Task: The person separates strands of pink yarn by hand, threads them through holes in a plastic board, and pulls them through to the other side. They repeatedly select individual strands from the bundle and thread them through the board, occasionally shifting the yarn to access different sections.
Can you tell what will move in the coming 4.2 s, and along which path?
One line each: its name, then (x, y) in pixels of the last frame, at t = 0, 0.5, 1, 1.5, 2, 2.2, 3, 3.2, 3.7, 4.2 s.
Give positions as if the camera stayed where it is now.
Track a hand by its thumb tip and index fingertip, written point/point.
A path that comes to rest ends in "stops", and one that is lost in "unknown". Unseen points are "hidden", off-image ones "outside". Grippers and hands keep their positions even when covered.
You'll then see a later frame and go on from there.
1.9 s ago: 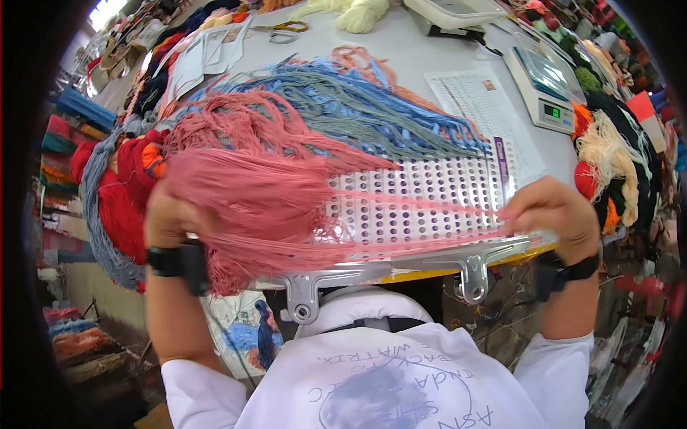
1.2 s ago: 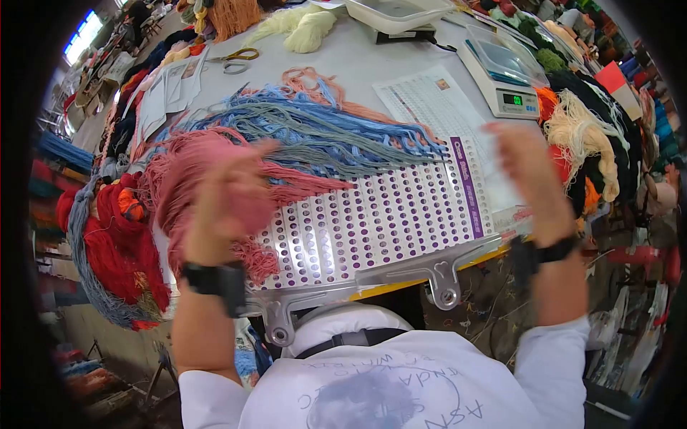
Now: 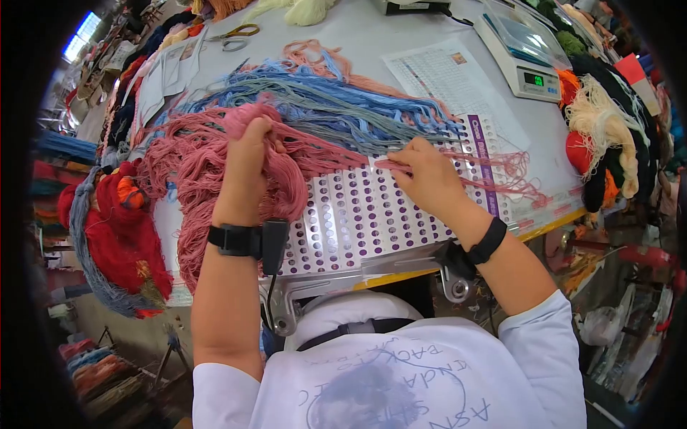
large pink yarn bundle: (242, 172) (254, 170) (250, 177) (230, 178) (223, 217) (215, 220) (193, 233) (190, 233) (193, 228) (202, 232)
thin bunch of pink yarn strands: (462, 163) (468, 169) (317, 155) (302, 160) hidden hidden hidden hidden hidden hidden
thin bunch of pink yarn strands: hidden hidden hidden hidden hidden hidden hidden hidden (278, 206) (285, 226)
left hand: (276, 127)/(282, 130) (350, 149)/(357, 138) (242, 135)/(240, 134) (230, 126)/(253, 117) (251, 205)/(310, 178) (245, 208)/(303, 182) (232, 225)/(270, 193) (239, 237)/(267, 189) (225, 225)/(270, 184) (234, 231)/(289, 194)
right hand: (401, 170)/(397, 162) (396, 168)/(391, 141) (401, 161)/(392, 149) (373, 169)/(373, 160) (298, 238)/(296, 232) (299, 244)/(300, 242) (273, 267)/(275, 263) (277, 268)/(272, 262) (301, 229)/(289, 205) (273, 252)/(279, 247)

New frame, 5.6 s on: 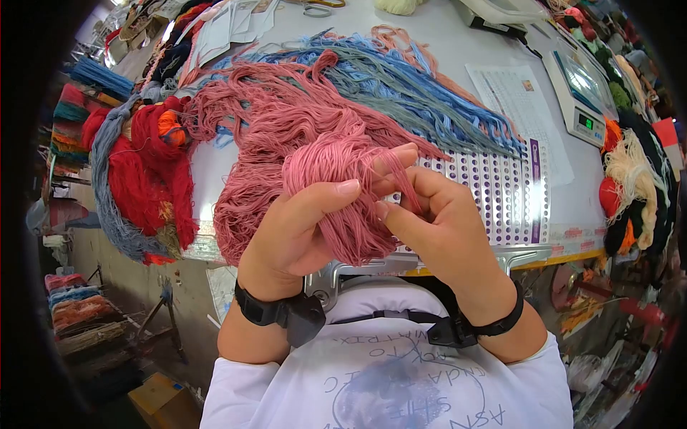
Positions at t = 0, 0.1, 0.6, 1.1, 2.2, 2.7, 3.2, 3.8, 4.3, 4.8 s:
large pink yarn bundle: (301, 169) (299, 168) (294, 171) (293, 175) (226, 179) (359, 136) (366, 133) (357, 126) (372, 130) (297, 111)
thin bunch of pink yarn strands: (404, 180) (399, 178) (398, 180) (399, 186) (619, 234) (565, 185) (558, 183) (546, 187) (556, 195) (397, 106)
left hand: (355, 179)/(403, 160) (352, 178)/(404, 161) (376, 202)/(388, 151) (366, 217)/(383, 158) (153, 102)/(156, 99) (467, 170)/(466, 172) (470, 160)/(467, 168) (389, 86)/(397, 88) (466, 158)/(462, 158) (272, 32)/(271, 29)
right hand: (382, 207)/(381, 200) (382, 210)/(382, 205) (397, 221)/(391, 215) (394, 223)/(390, 221) (677, 228)/(672, 216) (482, 154)/(474, 168) (476, 164)/(475, 163) (487, 172)/(487, 167) (487, 161)/(487, 153) (484, 163)/(482, 158)

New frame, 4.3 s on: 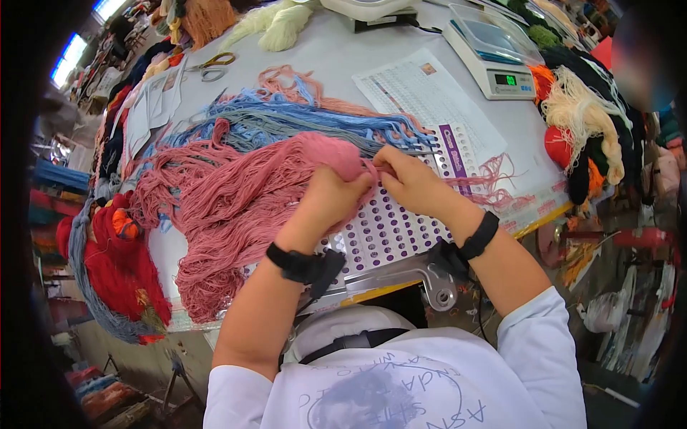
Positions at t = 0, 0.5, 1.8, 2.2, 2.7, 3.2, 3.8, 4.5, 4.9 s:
large pink yarn bundle: (263, 188) (201, 191) (192, 254) (188, 260) (192, 267) (185, 272) (181, 271) (180, 269) (175, 268)
thin bunch of pink yarn strands: (467, 182) (269, 160) (250, 151) stops
thin bunch of pink yarn strands: hidden hidden hidden (251, 257) (255, 267) (251, 272) (243, 267) (241, 263) (236, 261)
left hand: (361, 178)/(360, 178) (157, 133)/(157, 130) (230, 266)/(245, 213) (222, 263)/(239, 217) (219, 273)/(248, 224) (225, 296)/(233, 229) (221, 292)/(232, 231) (223, 286)/(229, 227) (184, 259)/(231, 226)
right hand: (381, 174)/(380, 166) (383, 175)/(381, 170) (267, 277)/(269, 277) (269, 277)/(269, 269) (255, 293)/(258, 288) (257, 303)/(264, 299) (253, 303)/(256, 293) (247, 288)/(257, 288) (241, 283)/(244, 276)

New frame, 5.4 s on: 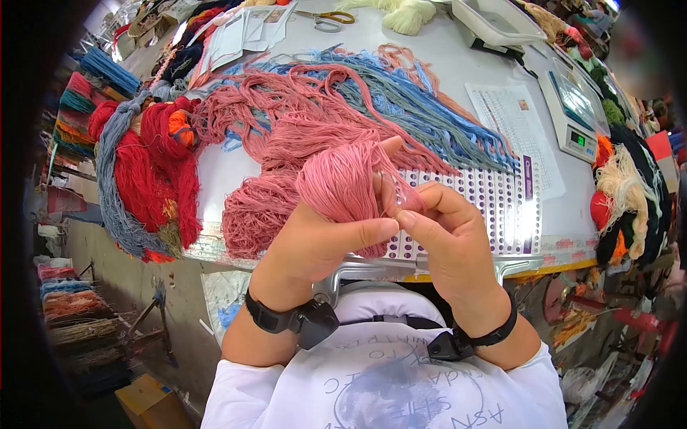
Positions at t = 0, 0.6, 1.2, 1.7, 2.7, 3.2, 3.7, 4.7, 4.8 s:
large pink yarn bundle: (317, 172) (269, 165) (369, 136) (385, 144) (413, 136) (348, 144) (404, 127) (347, 166) (346, 167)
thin bunch of pink yarn strands: (404, 188) (522, 207) (574, 208) (554, 205) (554, 210) (422, 139) hidden hidden hidden
left hand: (394, 219)/(393, 151) (142, 120)/(139, 129) (463, 161)/(464, 164) (476, 177)/(471, 184) (491, 156)/(491, 155) (341, 76)/(338, 79) (441, 128)/(467, 131) (417, 205)/(415, 154) (413, 205)/(416, 158)
right hand: (405, 212)/(404, 207) (611, 230)/(612, 238) (521, 162)/(510, 164) (480, 176)/(480, 178) (495, 178)/(498, 174) (488, 180)/(488, 171) (474, 184)/(468, 179) (429, 226)/(419, 225) (430, 226)/(420, 224)

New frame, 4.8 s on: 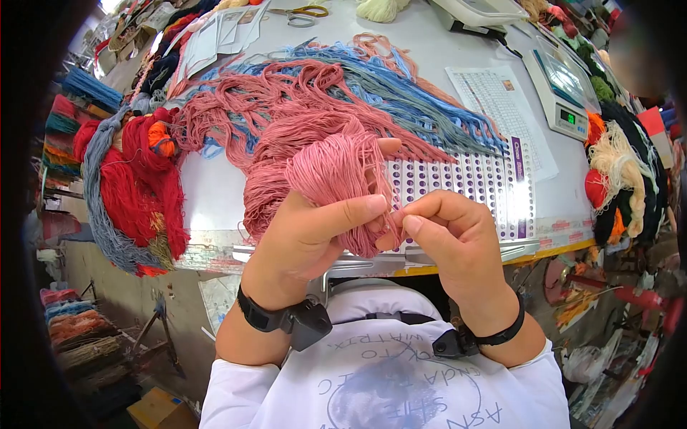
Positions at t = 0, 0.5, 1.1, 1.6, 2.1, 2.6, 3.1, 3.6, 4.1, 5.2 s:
large pink yarn bundle: (311, 166) (310, 166) (314, 173) (323, 178) (306, 176) (305, 174) (303, 165) (282, 167) (344, 113) (387, 133)
thin bunch of pink yarn strands: hidden hidden (404, 172) (404, 199) (391, 182) (385, 195) (401, 175) (551, 184) hidden (554, 194)
left hand: (384, 201)/(389, 149) (381, 193)/(387, 148) (355, 200)/(395, 170) (337, 216)/(399, 170) (313, 207)/(379, 155) (321, 207)/(379, 152) (370, 212)/(370, 140) (140, 124)/(137, 130) (362, 79)/(385, 80) (471, 164)/(470, 170)
right hand: (408, 222)/(397, 220) (406, 221)/(398, 218) (421, 192)/(408, 191) (377, 231)/(379, 222) (399, 203)/(397, 200) (372, 238)/(374, 232) (398, 216)/(398, 214) (634, 209)/(632, 212) (600, 153)/(593, 144) (479, 163)/(479, 162)

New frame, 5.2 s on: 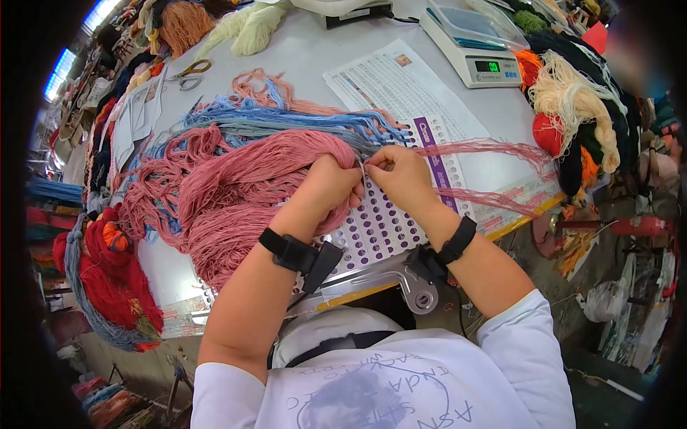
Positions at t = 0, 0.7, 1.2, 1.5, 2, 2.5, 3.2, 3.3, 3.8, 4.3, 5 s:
large pink yarn bundle: (258, 182) (243, 181) (255, 183) (215, 213) (208, 211) (185, 236) (179, 263) (180, 263) (185, 263) (181, 264) (181, 257)
thin bunch of pink yarn strands: (478, 169) (447, 164) (377, 163) (269, 165) hidden hidden hidden hidden hidden hidden hidden
left hand: (360, 175)/(362, 182) (263, 134)/(269, 131) (330, 155)/(330, 159) (154, 154)/(153, 156) (235, 200)/(291, 175) (206, 247)/(239, 209) (213, 286)/(226, 221) (212, 285)/(229, 224) (202, 279)/(236, 225) (219, 295)/(228, 228) (219, 283)/(226, 222)
right hand: (370, 169)/(374, 167) (384, 170)/(387, 165) (379, 170)/(375, 163) (378, 175)/(375, 167) (282, 227)/(284, 208) (257, 273)/(259, 273) (261, 297)/(253, 293) (259, 298)/(251, 291) (253, 308)/(262, 300) (253, 300)/(257, 295) (251, 296)/(254, 288)

